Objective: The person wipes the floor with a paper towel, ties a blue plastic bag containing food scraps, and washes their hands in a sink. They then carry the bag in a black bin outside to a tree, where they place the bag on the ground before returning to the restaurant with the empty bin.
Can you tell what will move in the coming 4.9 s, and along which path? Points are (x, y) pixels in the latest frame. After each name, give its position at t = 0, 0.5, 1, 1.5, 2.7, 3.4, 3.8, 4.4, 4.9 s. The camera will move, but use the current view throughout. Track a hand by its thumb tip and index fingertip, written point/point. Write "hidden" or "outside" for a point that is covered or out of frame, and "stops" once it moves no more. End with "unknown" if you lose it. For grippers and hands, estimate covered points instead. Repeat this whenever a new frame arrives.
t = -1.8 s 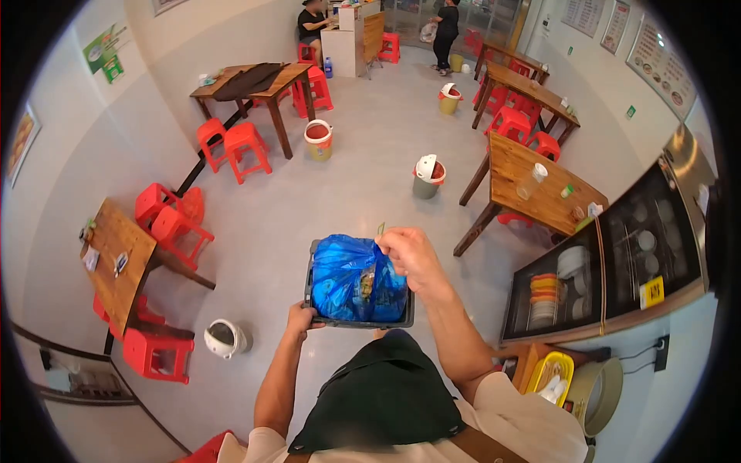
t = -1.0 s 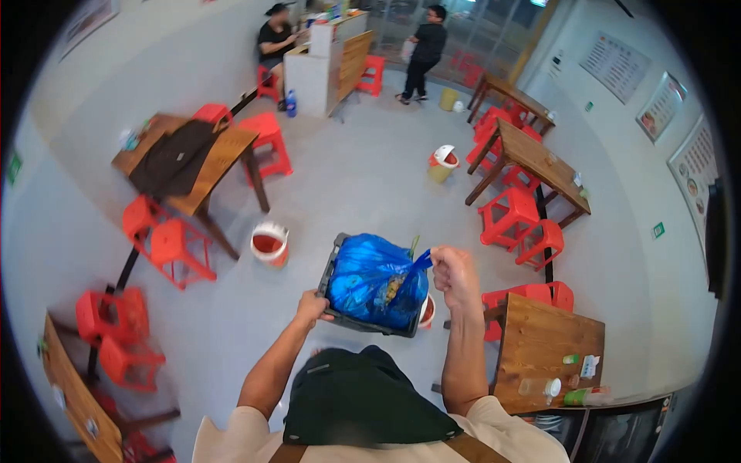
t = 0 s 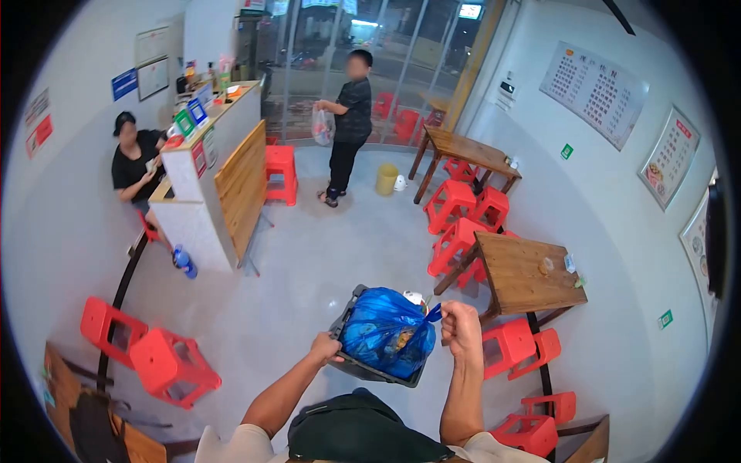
blue plastic bag of food scraps: (389, 332) (394, 175) (389, 117) (385, 91) (358, 70) (354, 63) (356, 61) (360, 58) (363, 55)
black rectangular bin: (377, 351) (385, 230) (386, 163) (376, 131) (352, 97) (348, 84) (353, 77) (355, 74) (355, 71)
clear plastic strip door curtain: (359, 69) (359, 69) (359, 69) (359, 69) (359, 69) (346, 55) (349, 56) hidden hidden
left hand: (337, 345)/(332, 332) (359, 222)/(358, 221) (365, 158)/(366, 159) (360, 126)/(360, 127) (347, 98)/(346, 98) (348, 85)/(344, 86) (352, 79)/(350, 79) (349, 73)/(348, 74) (350, 68)/(349, 69)
right hand: (441, 303)/(445, 314) (425, 159)/(426, 164) (408, 110)/(409, 112) (392, 87)/(392, 89) (357, 66)/(358, 68) (355, 60)/(357, 61) (353, 58)/(353, 59) (359, 56)/(359, 57) (360, 53)/(361, 54)

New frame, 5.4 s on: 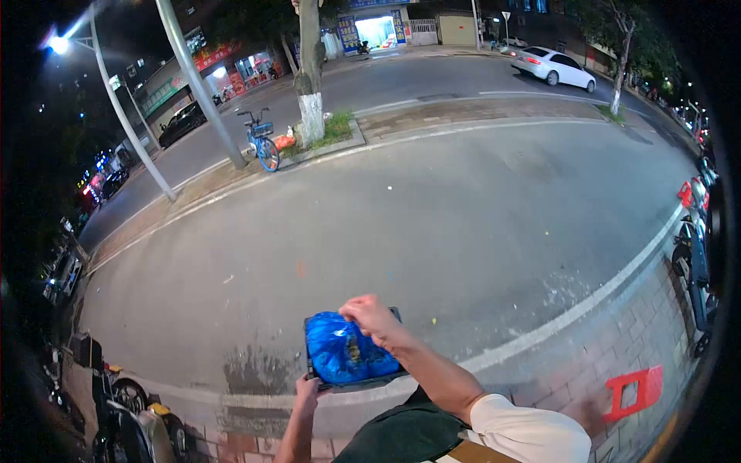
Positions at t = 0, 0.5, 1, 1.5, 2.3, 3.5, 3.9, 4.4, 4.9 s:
blue plastic bag of food scraps: (347, 350) (393, 170) (407, 121) (412, 102) (397, 79) (341, 76) (333, 91) (324, 112) (323, 116)
black rectangular bin: (354, 362) (401, 210) (417, 148) (418, 122) (403, 94) (344, 106) (340, 108) (364, 105) (378, 112)
left hand: (320, 379)/(320, 371) (374, 212)/(375, 211) (400, 147)/(402, 147) (407, 121)/(409, 122) (395, 94)/(396, 95) (346, 107)/(344, 110) (350, 104)/(350, 108) (373, 97)/(374, 98) (385, 102)/(386, 103)
right hand: (342, 309)/(348, 319) (401, 135)/(404, 139) (416, 95)/(416, 97) (419, 81)/(419, 82) (400, 65)/(400, 66) (341, 64)/(342, 64) (328, 82)/(330, 81) (316, 105)/(317, 105) (326, 109)/(324, 109)

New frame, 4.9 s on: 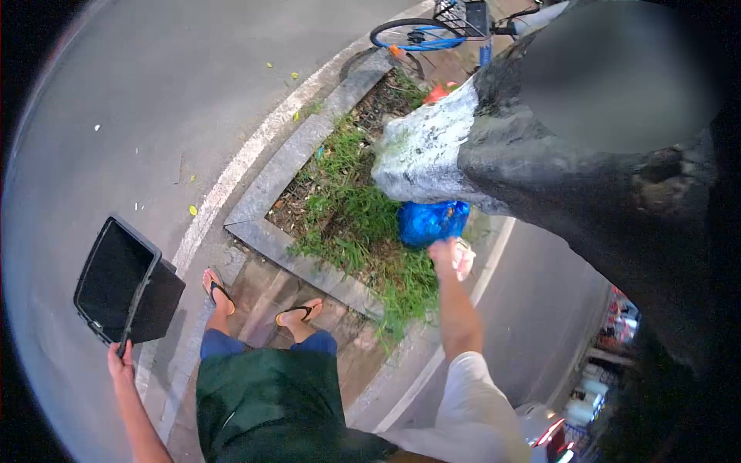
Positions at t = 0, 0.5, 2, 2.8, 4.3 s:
black rectangular bin: (125, 287) (94, 226) (63, 83) hidden hidden
left hand: (115, 340)/(117, 342) (79, 282)/(79, 282) (51, 98)/(53, 104) unknown
right hand: (437, 240)/(442, 237) (299, 332)/(301, 328) outside unknown

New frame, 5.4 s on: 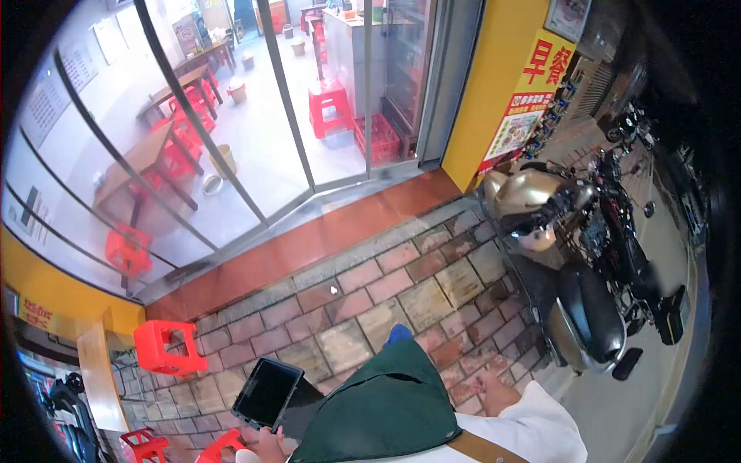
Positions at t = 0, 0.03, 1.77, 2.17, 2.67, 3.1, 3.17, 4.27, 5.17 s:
black rectangular bin: (273, 397) (272, 390) (305, 240) (386, 298) (389, 388) outside outside outside hidden
clear plastic strip door curtain: (284, 104) (284, 104) (223, 82) (182, 118) (87, 276) stops
left hand: (267, 423)/(273, 429) (262, 415)/(271, 423) (341, 240)/(343, 246) (419, 289)/(421, 294) (421, 378)/(424, 378) outside outside outside unknown
right hand: (478, 372)/(477, 376) (479, 368)/(478, 371) (302, 107)/(302, 113) (291, 123)/(295, 126) (258, 227)/(260, 228) (192, 369)/(194, 369) (184, 391)/(186, 391) outside outside

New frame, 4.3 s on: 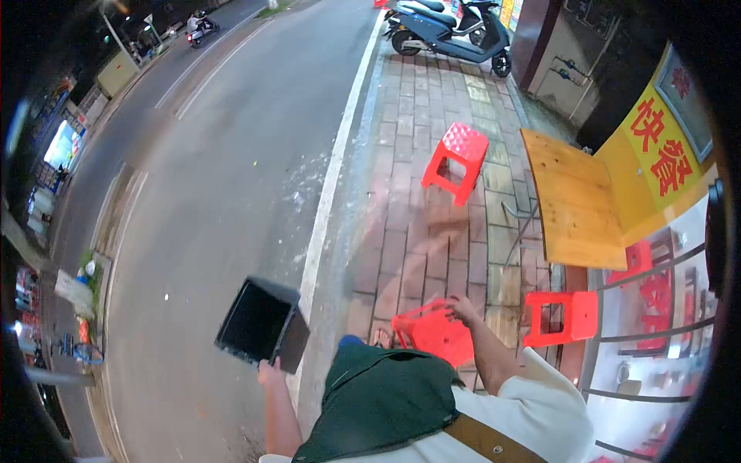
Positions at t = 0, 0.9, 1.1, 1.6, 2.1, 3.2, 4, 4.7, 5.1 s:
black rectangular bin: (263, 325) (309, 112) (343, 77) (412, 53) (475, 58) (600, 156) (607, 180) stops
left hand: (272, 364)/(265, 361) (308, 117)/(301, 124) (338, 81)/(331, 86) (406, 51)/(401, 54) (466, 50)/(463, 53) (597, 145)/(597, 146) (611, 179)/(610, 180) (613, 175)/(611, 176) (607, 171)/(606, 171)
right hand: (450, 305)/(449, 298) (438, 185)/(438, 185) (457, 122)/(457, 124) (506, 136)/(504, 138) (514, 123)/(512, 123) (615, 186)/(615, 192) (618, 193)/(618, 196) (618, 189)/(617, 191) (610, 175)/(610, 176)

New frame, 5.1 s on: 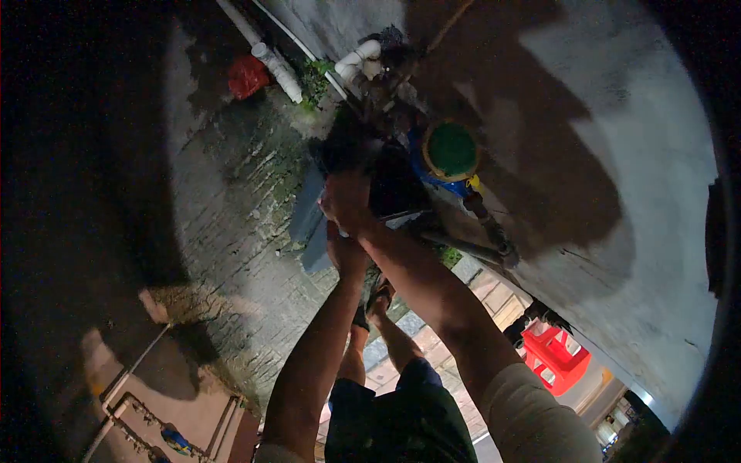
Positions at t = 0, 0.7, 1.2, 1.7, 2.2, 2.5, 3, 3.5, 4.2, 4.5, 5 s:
black rectangular bin: (361, 191) (345, 191) (362, 204) (364, 201) (351, 197) (348, 176) (361, 190) (350, 196) (328, 207) (299, 242) (269, 277)
water tap handle: (390, 117) (390, 117) (390, 117) (390, 117) (390, 117) (390, 117) (390, 117) (390, 117) (398, 122) (402, 118) (412, 116)
left hand: (358, 222)/(344, 220) (302, 208)/(303, 215) (378, 239)/(366, 241) (312, 200)/(306, 204) (306, 219)/(302, 219) (317, 216)/(310, 212) (295, 217)/(283, 208) (374, 236)/(355, 232) (297, 222)/(287, 221) (267, 279)/(259, 275) (260, 304)/(249, 307)
right hand: (329, 193)/(337, 190) (364, 240)/(363, 232) (402, 238)/(405, 237) (396, 240)/(400, 238) (404, 215)/(408, 208) (403, 191)/(404, 189) (354, 238)/(366, 230) (339, 205)/(340, 204) (392, 138)/(395, 129) (401, 129)/(403, 119) (408, 131)/(410, 120)

